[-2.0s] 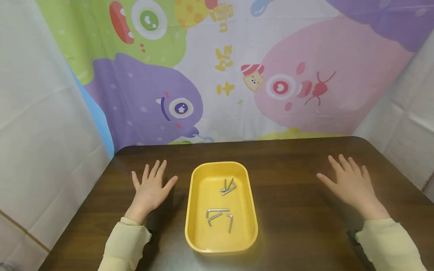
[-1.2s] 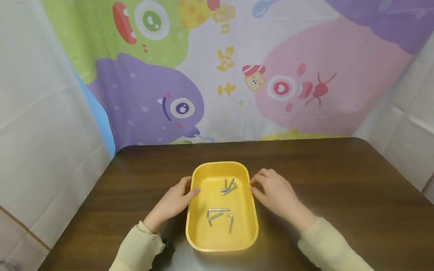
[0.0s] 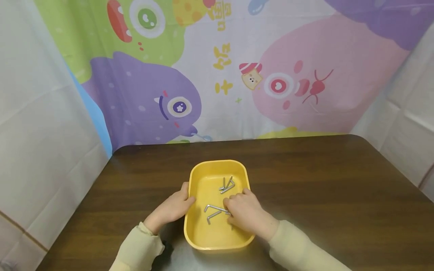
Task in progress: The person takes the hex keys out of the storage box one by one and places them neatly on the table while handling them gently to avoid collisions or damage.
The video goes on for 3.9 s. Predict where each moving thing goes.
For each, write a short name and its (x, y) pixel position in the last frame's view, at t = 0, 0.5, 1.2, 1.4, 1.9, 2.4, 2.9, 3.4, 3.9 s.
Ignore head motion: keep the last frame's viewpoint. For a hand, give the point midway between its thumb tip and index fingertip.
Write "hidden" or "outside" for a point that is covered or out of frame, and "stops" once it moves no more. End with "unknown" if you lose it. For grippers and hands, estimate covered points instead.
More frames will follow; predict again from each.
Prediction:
small silver hex key: (229, 220) (230, 218) (230, 212) (230, 211) (230, 206) (240, 191) (248, 183) (253, 180) (261, 187)
right hand: (228, 211) (231, 207) (229, 206) (228, 205) (229, 200) (235, 188) (245, 180) (249, 177) (254, 179)

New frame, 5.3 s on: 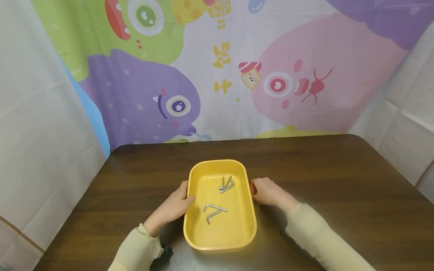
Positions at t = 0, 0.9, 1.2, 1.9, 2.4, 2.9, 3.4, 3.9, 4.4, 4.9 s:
small silver hex key: (213, 215) (213, 215) (213, 215) (213, 215) (213, 215) (213, 215) (211, 217) (211, 219) (216, 223) (218, 227)
right hand: (251, 192) (253, 190) (253, 187) (237, 178) (221, 191) (214, 206) (211, 216) (209, 215) (213, 216) (218, 220)

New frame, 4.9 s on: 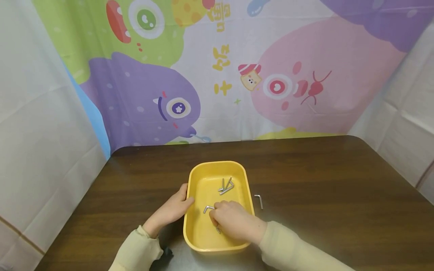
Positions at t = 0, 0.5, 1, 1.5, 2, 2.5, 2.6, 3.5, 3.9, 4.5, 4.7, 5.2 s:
small silver hex key: (218, 228) hidden hidden hidden (215, 220) (219, 211) (219, 210) (225, 197) (234, 186) (244, 178) (246, 178) (254, 177)
right hand: (218, 221) (218, 220) (215, 216) (217, 217) (215, 214) (217, 208) (217, 206) (224, 195) (231, 184) (240, 176) (243, 175) (250, 175)

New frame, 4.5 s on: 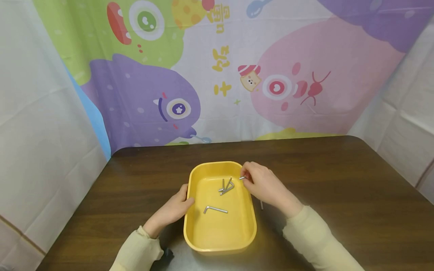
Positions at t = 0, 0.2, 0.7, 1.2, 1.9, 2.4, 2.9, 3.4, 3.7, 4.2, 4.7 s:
small silver hex key: (244, 178) (246, 178) (254, 178) (259, 180) (267, 193) (269, 200) stops
right hand: (240, 176) (243, 175) (250, 175) (257, 176) (260, 183) (263, 188) (267, 189) (266, 190) (265, 190) (262, 187) (258, 177)

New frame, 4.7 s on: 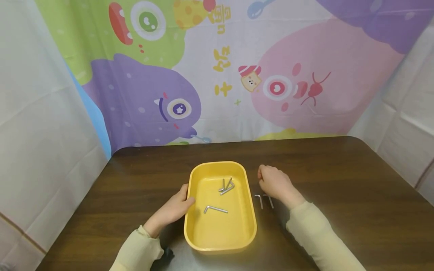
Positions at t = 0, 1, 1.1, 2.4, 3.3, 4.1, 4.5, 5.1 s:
long silver hex key: (216, 209) (216, 209) (216, 209) (215, 209) (219, 216) (217, 218) (217, 220) (219, 216)
right hand: (258, 177) (233, 180) (230, 182) (220, 207) (225, 209) (217, 213) (216, 215) (218, 210)

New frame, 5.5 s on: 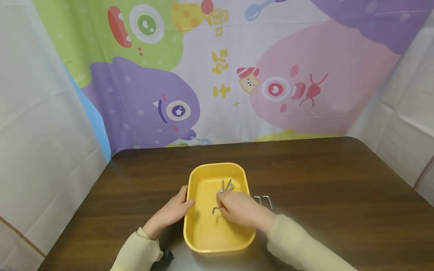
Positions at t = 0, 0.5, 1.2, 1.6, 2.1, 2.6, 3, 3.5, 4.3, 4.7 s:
long silver hex key: (220, 209) (224, 199) (239, 187) (248, 179) (262, 185) (271, 191) (276, 196) (278, 199) stops
right hand: (220, 203) (222, 196) (233, 184) (242, 178) (253, 176) (261, 181) (266, 185) stops

